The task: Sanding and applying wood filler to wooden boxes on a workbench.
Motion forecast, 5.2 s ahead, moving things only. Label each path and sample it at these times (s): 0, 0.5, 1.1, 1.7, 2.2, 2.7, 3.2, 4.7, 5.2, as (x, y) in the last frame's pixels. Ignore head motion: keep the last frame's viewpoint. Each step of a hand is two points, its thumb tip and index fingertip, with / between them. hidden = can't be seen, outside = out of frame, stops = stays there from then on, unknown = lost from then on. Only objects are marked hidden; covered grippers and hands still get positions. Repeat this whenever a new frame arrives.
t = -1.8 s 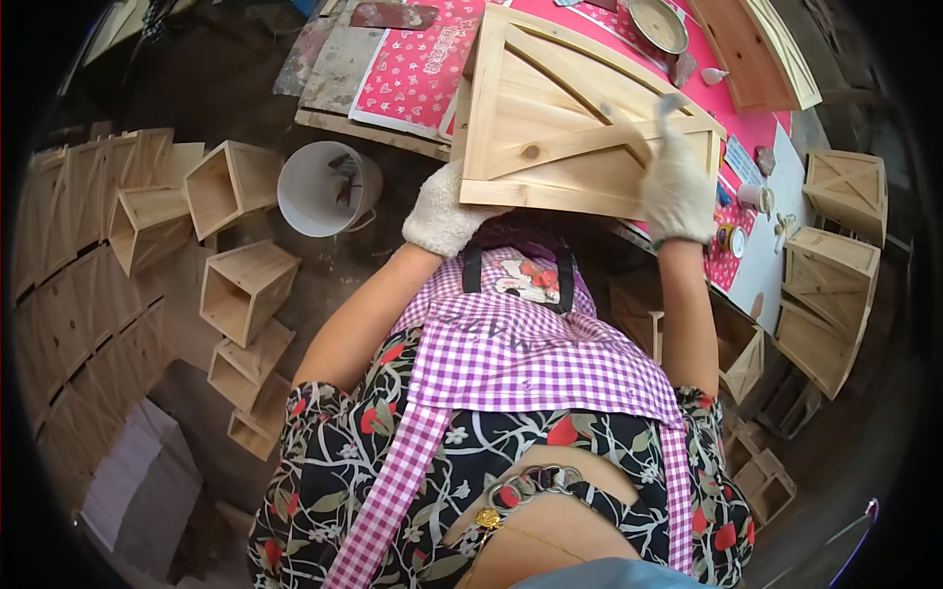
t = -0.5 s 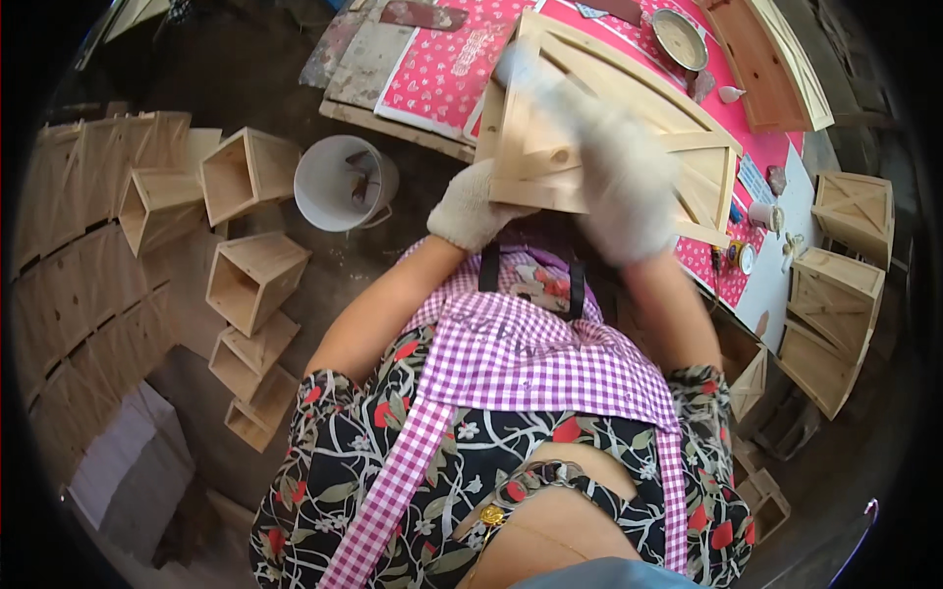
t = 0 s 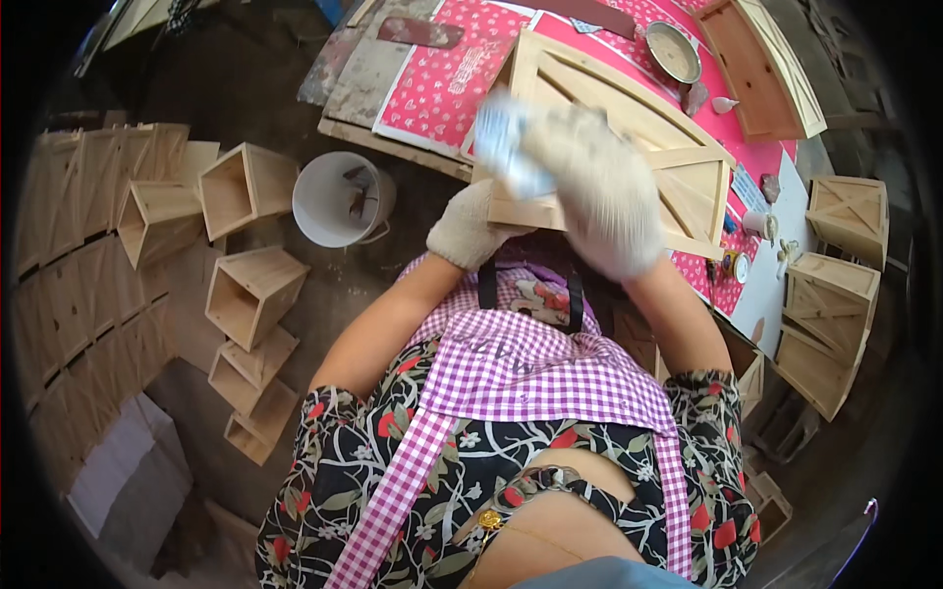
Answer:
wooden box with cross-braced sides: (607, 147) (616, 156) (615, 163) (625, 140) (606, 156) (590, 183) (604, 179) (604, 169) (612, 183)
folded sandpaper with blue print: (508, 143) (559, 50) (643, 112) (662, 134) (708, 202) (728, 269) (665, 145) (571, 34) (499, 44)
left hand: (532, 216)/(525, 182) (524, 227)/(519, 193) (538, 65)/(532, 69) (511, 131)/(498, 90) (483, 165)/(464, 142) (469, 232)/(466, 207) (500, 254)/(491, 213) (528, 259)/(514, 211) (522, 267)/(513, 216)
right hand: (538, 191)/(512, 158) (569, 103)/(564, 84) (658, 146)/(664, 115) (658, 163)/(676, 128) (702, 228)/(715, 204) (722, 296)/(724, 272) (665, 201)/(670, 159) (605, 95)/(599, 46) (544, 83)/(510, 45)

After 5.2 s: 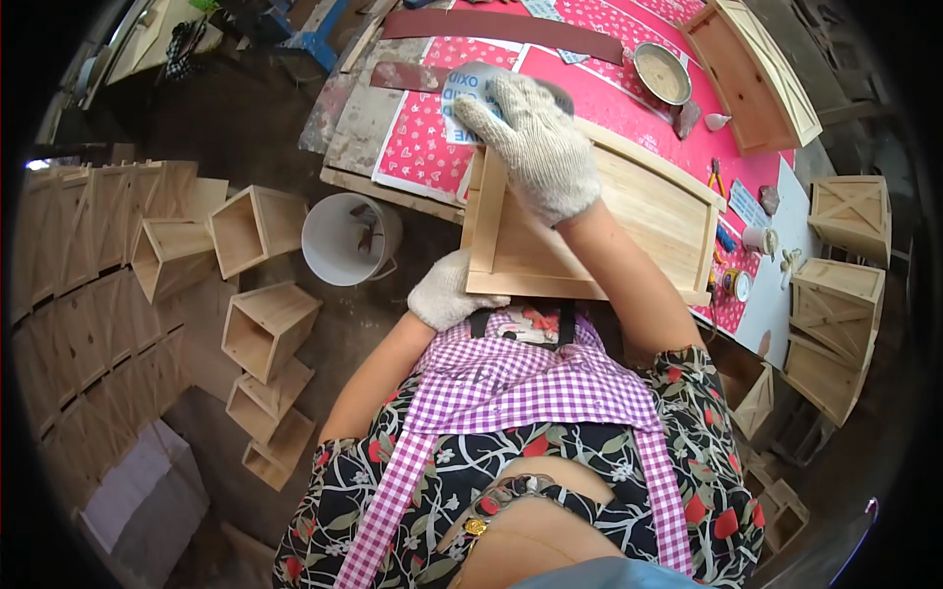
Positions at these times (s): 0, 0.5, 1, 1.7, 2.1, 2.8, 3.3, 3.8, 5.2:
folded sandpaper with blue print: (469, 100) (522, 125) (447, 143) (508, 317) (538, 227) (664, 214) (539, 261) (726, 241) (587, 208)
left hand: (508, 305)/(498, 256) (513, 300)/(501, 252) (510, 296)/(493, 252) (500, 283)/(487, 224) (482, 122)/(485, 127) (454, 236)/(434, 178) (456, 245)/(440, 214) (473, 245)/(460, 212) (494, 242)/(471, 204)
right hand: (514, 133)/(478, 101) (556, 145)/(537, 119) (498, 162)/(469, 148) (535, 309)/(505, 284) (562, 258)/(562, 218) (682, 235)/(700, 206) (594, 269)/(594, 226) (727, 273)/(742, 232) (616, 237)/(634, 195)

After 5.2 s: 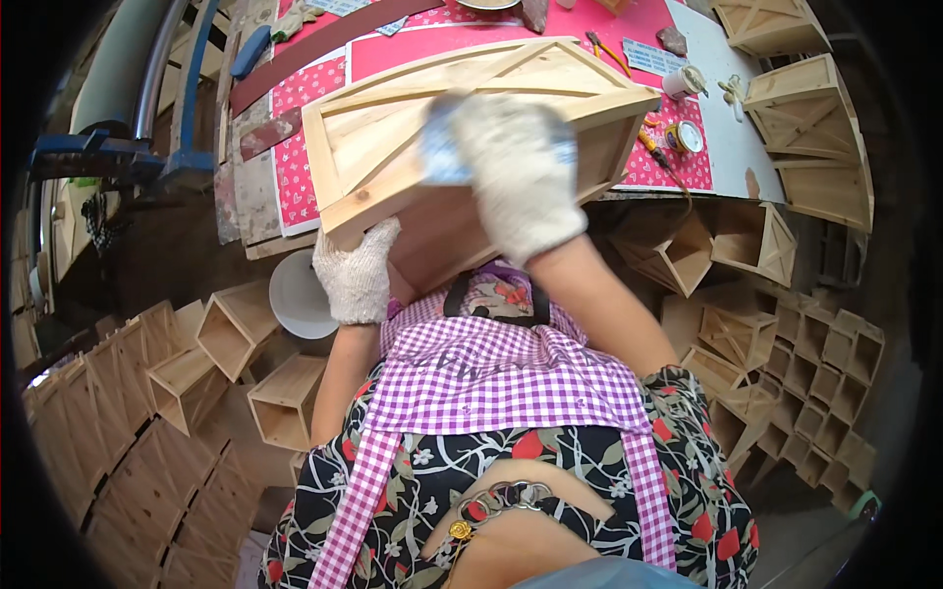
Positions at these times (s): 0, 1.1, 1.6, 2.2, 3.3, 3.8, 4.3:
wooden box with cross-braced sides: (469, 155) (464, 161) (466, 154) (470, 146) (473, 184) (471, 182) (463, 182)
folded sandpaper with blue print: (446, 143) (492, 132) (409, 170) (326, 261) (692, 189) (517, 246) (578, 151)
left hand: (389, 220)/(357, 201) (414, 234)/(379, 214) (410, 225)/(380, 202) (395, 230)/(377, 209) (367, 291)/(355, 266) (355, 291)/(347, 268) (368, 295)/(346, 270)
right hand: (491, 150)/(482, 104) (527, 149)/(519, 107) (473, 178)/(441, 130) (342, 296)/(296, 267) (687, 199)/(691, 172) (540, 241)/(512, 220) (587, 171)/(571, 151)

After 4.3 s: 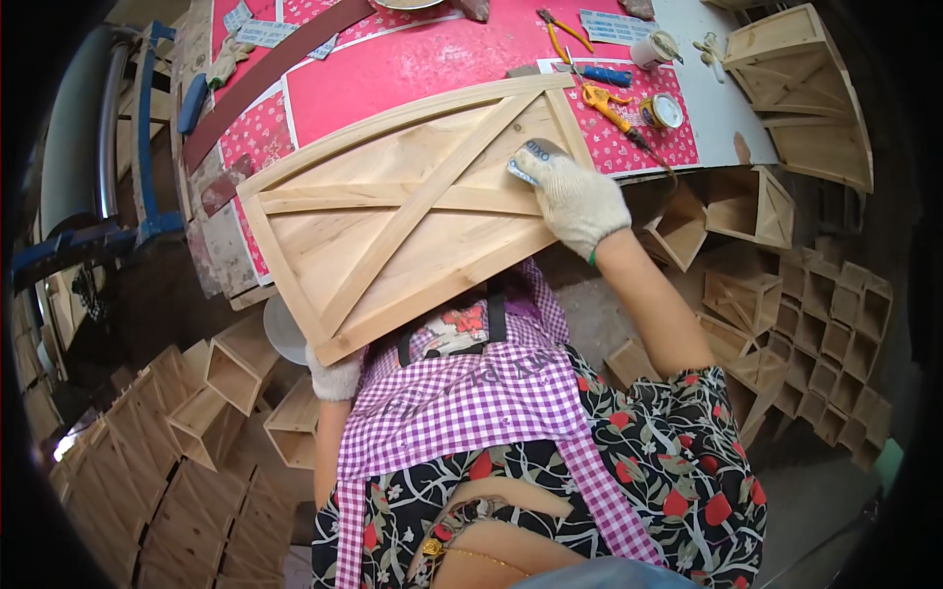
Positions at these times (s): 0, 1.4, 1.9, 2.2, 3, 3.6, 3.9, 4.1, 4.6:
wooden box with cross-braced sides: (417, 209) (425, 205) (419, 204) (423, 205) (411, 230) (406, 235) stops
folded sandpaper with blue print: (532, 159) (600, 116) (560, 146) (539, 154) (529, 176) (504, 150) (498, 154) (520, 186) (498, 152)
left hand: (347, 335)/(323, 312) (376, 328)/(351, 304) (335, 324)/(344, 306) (302, 339)/(285, 303) (473, 124)/(446, 101) (468, 129)/(441, 106) stops
right hand: (544, 182)/(525, 159) (587, 150)/(579, 127) (561, 169)/(548, 150) (552, 163)/(552, 155) (529, 194)/(530, 183) (510, 182)/(509, 169) (503, 179)/(503, 166) (517, 199)/(512, 179) (502, 174)/(503, 167)

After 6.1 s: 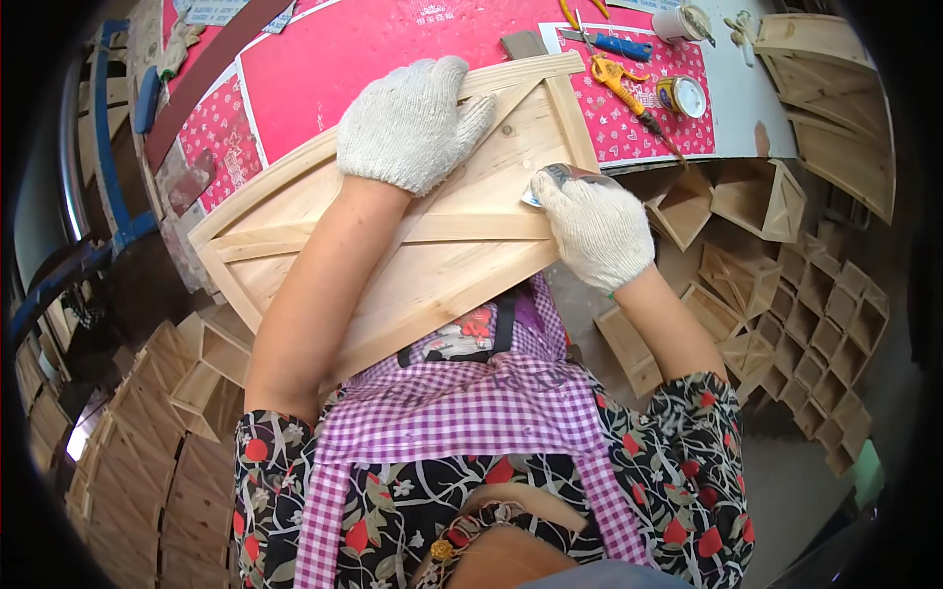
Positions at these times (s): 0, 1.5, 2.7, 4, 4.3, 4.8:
wooden box with cross-braced sides: (413, 224) hidden (410, 220) (437, 173) (449, 177) (426, 173)
folded sandpaper with blue print: (545, 183) (523, 134) (536, 88) (419, 53) (266, 180) (490, 35)
right hand: (549, 202)/(538, 170) (531, 166)/(536, 155) (534, 124)/(519, 107) (455, 83)/(411, 59) (307, 169)/(274, 167) (506, 41)/(481, 15)

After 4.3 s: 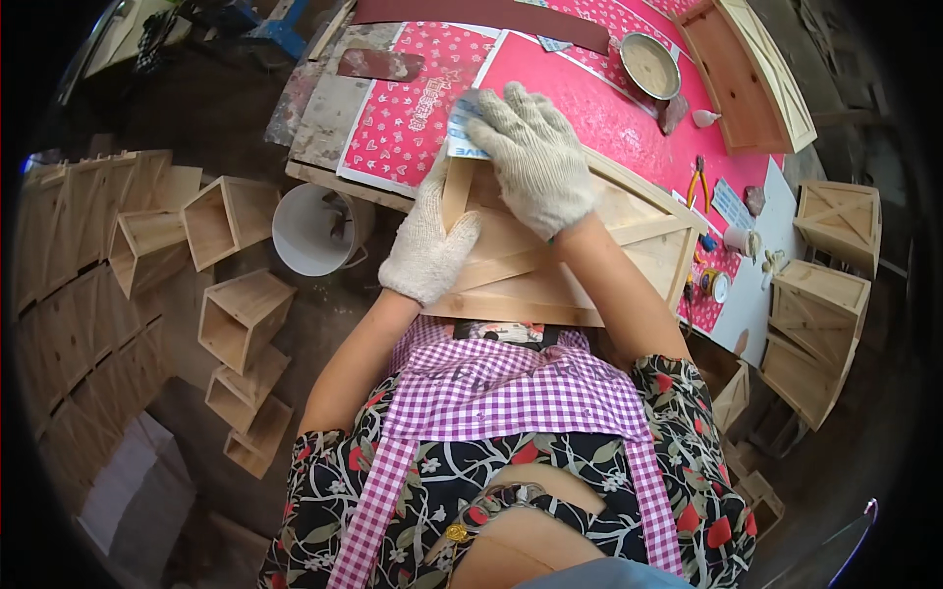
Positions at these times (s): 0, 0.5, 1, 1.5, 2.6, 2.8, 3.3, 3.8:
wooden box with cross-braced sides: (560, 236) (547, 223) (549, 216) (535, 211) (543, 210) (538, 202) (542, 201) (550, 204)
folded sandpaper with blue print: (469, 127) (666, 177) (391, 329) (464, 256) (446, 296) (490, 197) (439, 278) (410, 271)
left hand: (473, 216)/(443, 166) (458, 248)/(420, 187) (451, 282)/(448, 239) (454, 280)/(449, 232) (463, 281)/(457, 241) (456, 284)/(449, 242) (452, 286)/(444, 246) (446, 295)/(446, 255)
right hand: (505, 150)/(485, 126) (672, 188)/(669, 163) (443, 309)/(401, 292) (503, 264)/(467, 242) (471, 305)/(431, 283) (526, 251)/(501, 219) (479, 289)/(440, 264) (445, 287)/(423, 266)

